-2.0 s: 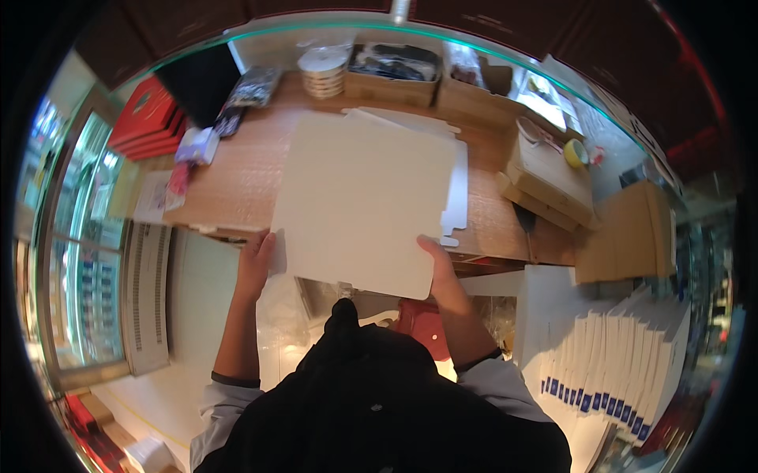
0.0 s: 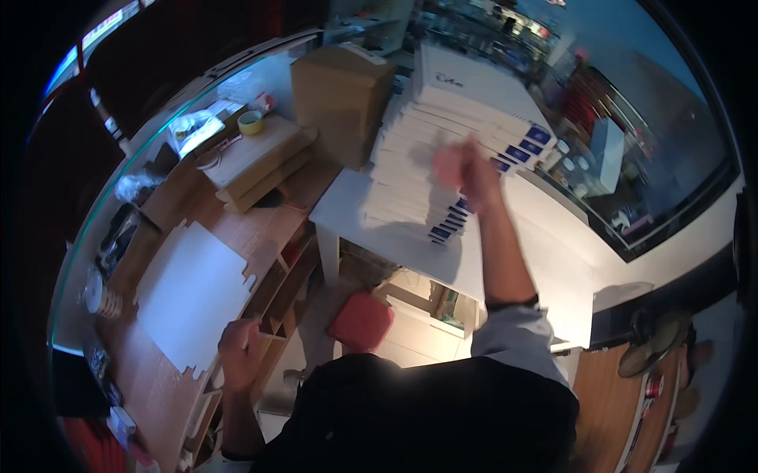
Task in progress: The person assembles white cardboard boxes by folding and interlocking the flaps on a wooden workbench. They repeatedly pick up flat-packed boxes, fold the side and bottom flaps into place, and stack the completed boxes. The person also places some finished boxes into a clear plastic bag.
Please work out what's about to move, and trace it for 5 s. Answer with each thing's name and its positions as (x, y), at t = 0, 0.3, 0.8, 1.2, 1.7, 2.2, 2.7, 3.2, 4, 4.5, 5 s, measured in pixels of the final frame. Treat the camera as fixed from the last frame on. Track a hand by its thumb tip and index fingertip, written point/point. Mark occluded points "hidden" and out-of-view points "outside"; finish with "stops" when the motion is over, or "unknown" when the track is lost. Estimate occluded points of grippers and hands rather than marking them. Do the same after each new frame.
white cardboard box blank with flaps: (192, 296) (192, 296) (192, 296) (176, 300) (178, 297) (171, 293) (168, 294) (171, 291) (171, 289) (174, 289) (180, 296)
left hand: (251, 323)/(254, 316) (130, 252)/(140, 238) (124, 284)/(127, 281) (226, 356)/(210, 342) (222, 358)/(214, 349) (210, 338)/(207, 334) (220, 338)/(217, 338) (205, 330)/(198, 333) (205, 338)/(206, 345) (205, 339)/(194, 324) (242, 354)/(227, 339)
right hand: (477, 141)/(452, 142) (227, 347)/(215, 375) (204, 446)/(211, 453) (256, 311)/(235, 300) (254, 308)/(246, 302) (234, 295)/(229, 291) (227, 324)/(226, 321) (233, 287)/(231, 279) (238, 282)/(246, 282) (240, 225)/(244, 234) (254, 296)/(250, 302)

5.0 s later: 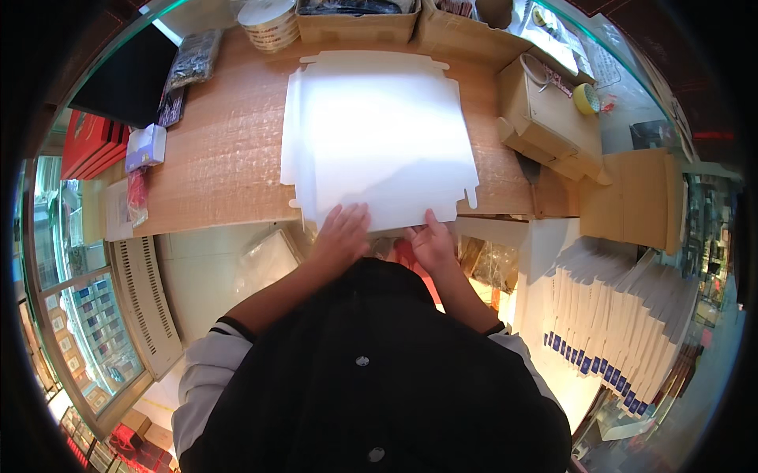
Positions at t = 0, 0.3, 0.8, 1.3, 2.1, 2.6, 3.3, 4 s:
white cardboard box blank with flaps: (381, 142) (373, 137) (375, 132) (373, 128) (372, 122) (372, 122) (400, 149) (380, 137)
left hand: (363, 242)/(367, 217) (344, 222)/(346, 202) (337, 201)/(337, 192) (344, 201)/(344, 198) (355, 181)/(346, 185) (326, 175)/(320, 184) (316, 188)/(328, 171) (347, 222)/(352, 207)
right hand: (430, 209)/(416, 204) (398, 226)/(400, 216) (402, 201)/(404, 194) (375, 199)/(377, 197) (367, 185)/(376, 188) (415, 172)/(421, 184) (489, 176)/(477, 169) (409, 229)/(412, 227)

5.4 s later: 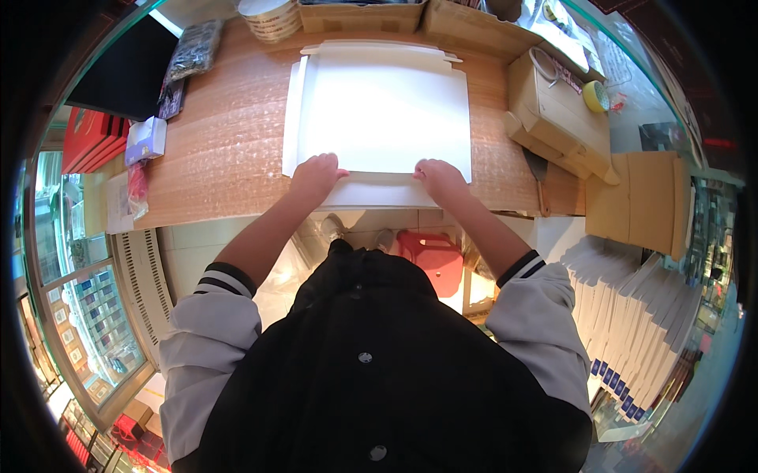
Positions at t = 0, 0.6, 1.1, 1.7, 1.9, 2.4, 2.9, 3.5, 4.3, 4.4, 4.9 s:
white cardboard box blank with flaps: (381, 116) (380, 115) (383, 112) (417, 146) (403, 143) (384, 125) stops
left hand: (347, 173)/(329, 168) (358, 170)/(348, 176) (330, 178)/(324, 175) (313, 169)/(320, 150) (372, 234)/(377, 206) (340, 208)/(347, 199) (349, 196)/(349, 193) (341, 185)/(329, 182) (344, 174)/(334, 183) (343, 173)/(333, 182) (361, 191)/(360, 171)
right hand: (415, 175)/(422, 172) (388, 173)/(397, 179) (439, 167)/(443, 177) (503, 174)/(492, 166) (460, 203)/(450, 194) (409, 217)/(412, 205) (397, 195)/(402, 188) (408, 192)/(413, 190) (413, 172)/(418, 179) (416, 173)/(422, 180) (467, 194)/(468, 185)

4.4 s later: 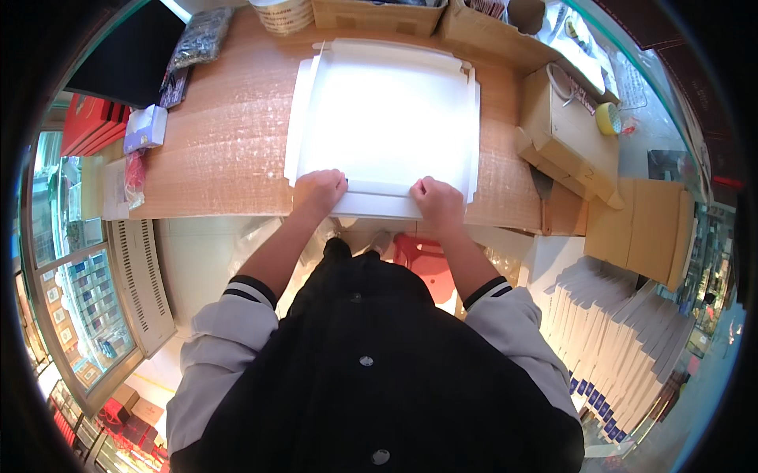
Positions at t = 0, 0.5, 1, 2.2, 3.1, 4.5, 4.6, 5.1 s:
white cardboard box blank with flaps: (387, 121) (391, 125) (388, 128) (383, 137) (382, 135) (390, 137) (405, 137) (418, 146)
left hand: (345, 176)/(334, 184) (362, 196)/(362, 175) (345, 193)/(345, 179) (296, 197)/(300, 183) (301, 207)/(301, 202) (353, 220)/(343, 216) (371, 223)/(365, 213) (366, 229)/(372, 222)
right hand: (419, 181)/(425, 189) (469, 206)/(471, 196) (453, 203)/(446, 199) (459, 219)/(463, 212) (440, 212)/(443, 211) (405, 216)/(408, 212) (396, 216)/(396, 213) (406, 221)/(407, 218)

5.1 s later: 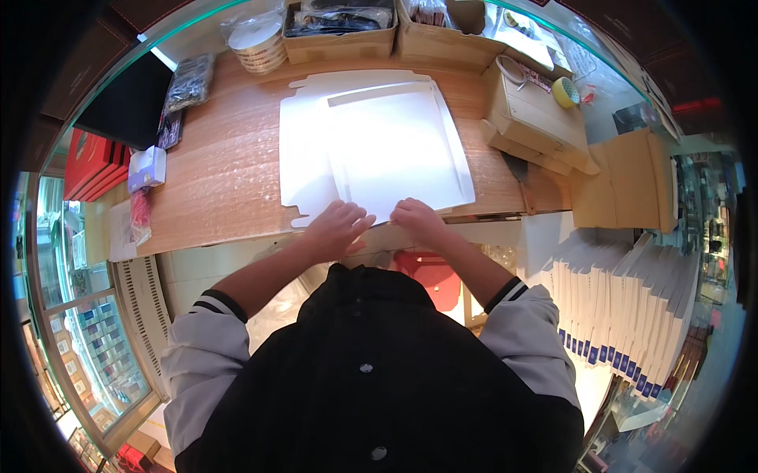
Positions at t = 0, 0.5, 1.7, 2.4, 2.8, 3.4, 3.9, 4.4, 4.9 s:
white cardboard box blank with flaps: (394, 154) (356, 147) (361, 160) (369, 161) (368, 157) (367, 159) (370, 143) (365, 157) (364, 154)
left hand: (360, 236)/(364, 228) (342, 224)/(346, 217) (305, 210)/(298, 215) (306, 198)/(293, 194) (301, 197)/(301, 191) (294, 214)/(303, 204) (297, 194)/(301, 193) (300, 221)/(304, 214) (303, 211)/(307, 208)
right hand: (396, 224)/(396, 222) (381, 228)/(381, 226) (429, 180)/(435, 177) (428, 204)/(438, 198) (433, 199)/(434, 194) (441, 213)/(434, 202) (448, 198)/(441, 193) (433, 215)/(428, 210) (423, 212)/(418, 207)

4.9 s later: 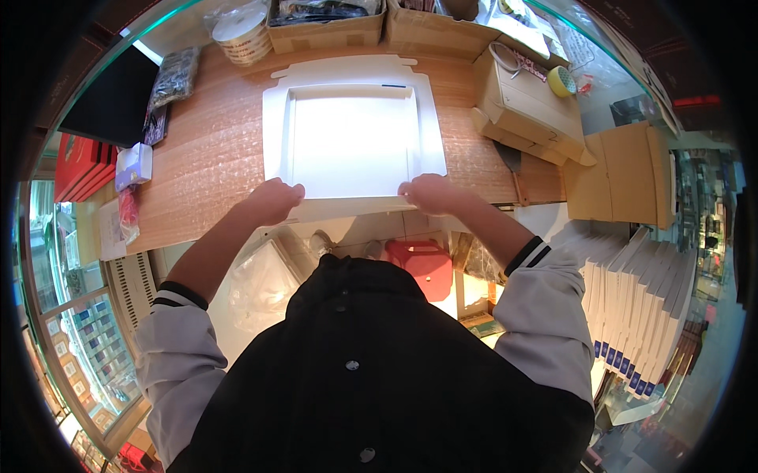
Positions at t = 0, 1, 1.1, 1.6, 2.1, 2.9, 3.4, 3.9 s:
white cardboard box blank with flaps: (351, 144) (365, 140) (364, 141) (370, 138) (341, 136) (308, 141) (284, 166) hidden
clear plastic bag of white sheets: (261, 284) (261, 284) (261, 284) (261, 284) (261, 284) (261, 284) (261, 284) (234, 307)
left hand: (289, 203)/(294, 200) (341, 217)/(349, 199) (334, 216)/(341, 204) (339, 221)/(344, 207) (307, 205)/(308, 201) (323, 210)/(322, 207) (304, 336)/(307, 338) (283, 302)/(285, 313)
right hand: (413, 203)/(408, 197) (379, 208)/(378, 205) (381, 207)/(381, 205) (385, 205)/(385, 203) (373, 209)/(373, 205) (364, 225)/(363, 216) (300, 220)/(279, 200) (216, 215)/(197, 188)

